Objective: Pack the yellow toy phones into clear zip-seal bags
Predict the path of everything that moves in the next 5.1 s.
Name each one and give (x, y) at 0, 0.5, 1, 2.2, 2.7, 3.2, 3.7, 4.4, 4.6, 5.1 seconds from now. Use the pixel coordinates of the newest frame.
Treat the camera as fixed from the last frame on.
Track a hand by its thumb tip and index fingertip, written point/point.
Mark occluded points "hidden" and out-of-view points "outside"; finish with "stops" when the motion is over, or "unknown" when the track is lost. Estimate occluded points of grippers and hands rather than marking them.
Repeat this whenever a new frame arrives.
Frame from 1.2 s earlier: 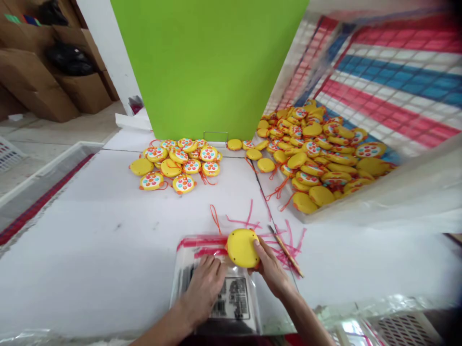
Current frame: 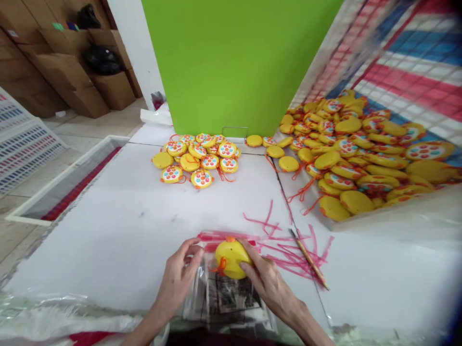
yellow toy phone: (233, 259) (229, 299) (230, 303) (227, 293) hidden hidden hidden hidden hidden hidden
wooden-handled knife: (309, 259) (309, 259) (309, 259) (309, 259) (309, 259) (322, 250) (338, 243) (343, 255) (325, 259) (328, 253)
left hand: (203, 253)/(206, 249) (211, 249)/(214, 256) (216, 259)/(219, 263) (203, 256)/(202, 258) unknown
right hand: (245, 264)/(237, 238) (225, 264)/(229, 271) (217, 252)/(215, 257) (248, 262)/(247, 264) (299, 257)/(291, 253) (318, 260)/(311, 261) (328, 257)/(316, 259) (342, 271)/(329, 262) (330, 274)/(321, 264) (320, 261)/(306, 243)

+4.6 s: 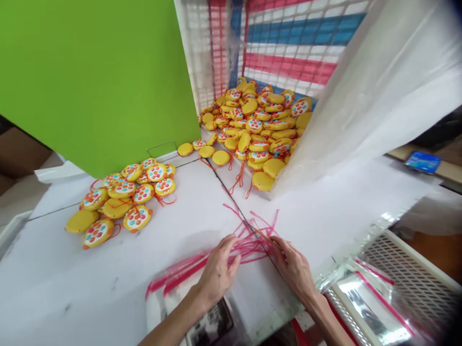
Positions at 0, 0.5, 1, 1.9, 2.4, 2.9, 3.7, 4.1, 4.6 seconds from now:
yellow toy phone: (157, 172) (157, 172) (157, 172) (157, 175) (194, 193) (186, 220) (176, 266) (211, 265) (199, 275)
clear plastic bag: hidden hidden hidden hidden hidden hidden (190, 318) (197, 323) (193, 333)
wooden-handled knife: (263, 237) (249, 245) stops
left hand: (238, 255)/(241, 241) (225, 249)/(229, 247) (206, 252)/(212, 247) unknown
right hand: (274, 245)/(269, 239) (250, 248)/(238, 237) (227, 236)/(217, 227) (166, 199)/(162, 184) (190, 198)/(194, 198) (185, 230)/(188, 220) (186, 268)/(180, 255) (216, 263)/(218, 251) (205, 270)/(206, 261)

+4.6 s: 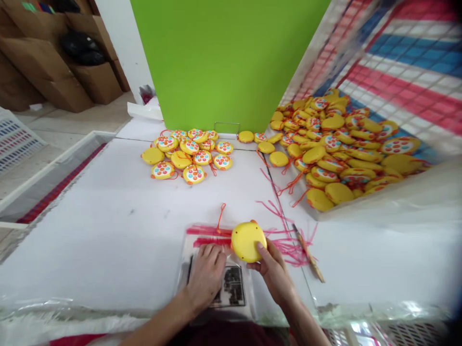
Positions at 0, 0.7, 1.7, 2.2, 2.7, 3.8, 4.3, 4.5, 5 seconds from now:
yellow toy phone: (248, 242) (223, 231) (230, 280) (235, 282) (239, 282) hidden hidden hidden hidden
yellow toy phone: (193, 174) (193, 174) (193, 174) (193, 174) (193, 174) (193, 174) (192, 175) (192, 177) (226, 224)
left hand: (222, 261)/(226, 263) (220, 263)/(225, 264) (213, 250)/(217, 256) (211, 253)/(214, 257) (210, 255)/(211, 258) unknown
right hand: (257, 241)/(252, 235) (234, 249)/(230, 228) (218, 250)/(214, 254) (262, 239)/(259, 241) (274, 253)/(267, 253) (256, 245)/(246, 248) (200, 185)/(187, 172) (195, 184)/(184, 176) (232, 235)/(227, 211)

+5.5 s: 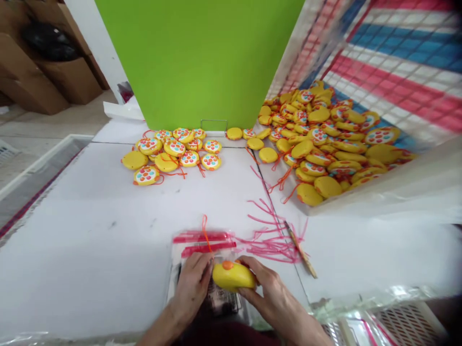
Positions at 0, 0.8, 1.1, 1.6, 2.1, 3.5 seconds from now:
yellow toy phone: (234, 276) (221, 261) (215, 280) (213, 305) (214, 302) (212, 297)
clear plastic bag: (211, 288) (182, 302) (168, 324) (171, 326) (168, 321) (187, 305)
left hand: (209, 265)/(215, 257) (181, 264)/(185, 260) (197, 254)/(198, 263) (202, 264)/(206, 269) (201, 264)/(206, 267) (192, 264)/(196, 267)
right hand: (245, 288)/(237, 259) (234, 262)/(228, 242) (223, 266)/(217, 265) (206, 260)/(203, 262) (230, 250)/(226, 254) (251, 242)/(241, 242)

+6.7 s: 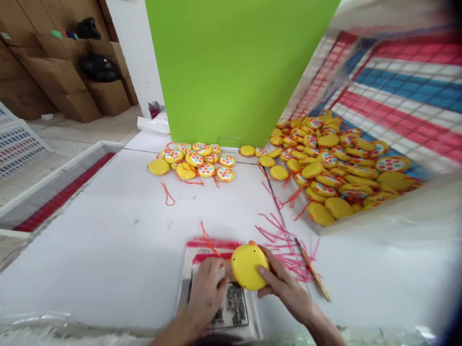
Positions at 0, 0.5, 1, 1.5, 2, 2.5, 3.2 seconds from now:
yellow toy phone: (250, 266) (236, 254) (251, 288) (228, 251) (231, 265) (230, 305) (230, 301)
left hand: (219, 277)/(226, 265) (224, 274)/(230, 277) (218, 273)/(225, 261) (225, 281)/(233, 278) (207, 260)/(206, 268) (217, 259)/(219, 266) (208, 264)/(210, 270)
right hand: (259, 265)/(255, 245) (245, 264)/(242, 238) (262, 292)/(258, 270) (236, 267)/(231, 242) (242, 272)/(234, 249) (225, 266)/(223, 270) (293, 254)/(292, 257)

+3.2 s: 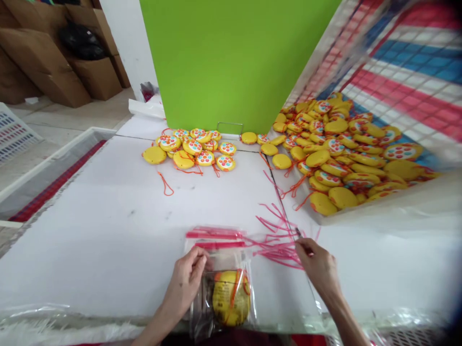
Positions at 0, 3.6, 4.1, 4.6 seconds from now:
yellow toy phone: (183, 161) (183, 161) (183, 161) (201, 199)
yellow toy phone: (154, 155) (170, 159) stops
left hand: (208, 256)/(210, 262) (189, 160)/(185, 155) (222, 259)/(225, 248) (228, 265)/(222, 262)

